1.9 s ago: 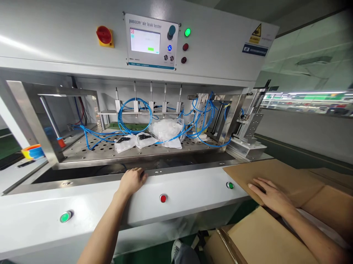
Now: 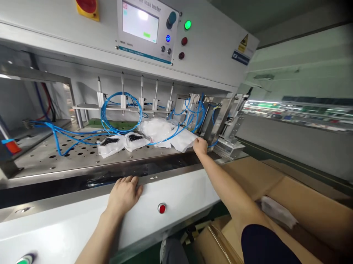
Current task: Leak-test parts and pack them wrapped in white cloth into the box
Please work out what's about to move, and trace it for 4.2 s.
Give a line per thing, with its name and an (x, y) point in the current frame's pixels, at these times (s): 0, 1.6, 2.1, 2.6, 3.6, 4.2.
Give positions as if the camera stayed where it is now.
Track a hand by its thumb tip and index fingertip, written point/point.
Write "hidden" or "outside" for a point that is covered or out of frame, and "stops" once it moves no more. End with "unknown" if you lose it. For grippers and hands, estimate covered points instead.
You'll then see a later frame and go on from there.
white cloth pouch: (183, 140) (200, 167) (201, 168) (201, 170) (198, 171) (197, 173)
right hand: (195, 139)/(192, 140) (210, 178)/(204, 175) (209, 179)/(203, 176) (207, 183)/(204, 182) (213, 181)/(208, 180) (210, 185)/(205, 178)

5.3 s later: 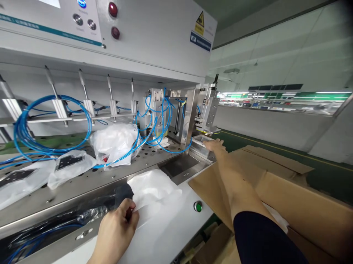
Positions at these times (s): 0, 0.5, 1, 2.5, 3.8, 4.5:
white cloth pouch: (156, 194) (155, 194) (153, 195) (152, 208) (119, 204) (149, 200)
clear plastic part: (202, 141) (206, 141) (210, 141) outside hidden hidden
left hand: (133, 211)/(133, 212) (133, 210)/(133, 212) (133, 208)/(133, 211) (130, 218)/(130, 219) (134, 239)/(140, 231) (123, 215)/(128, 206)

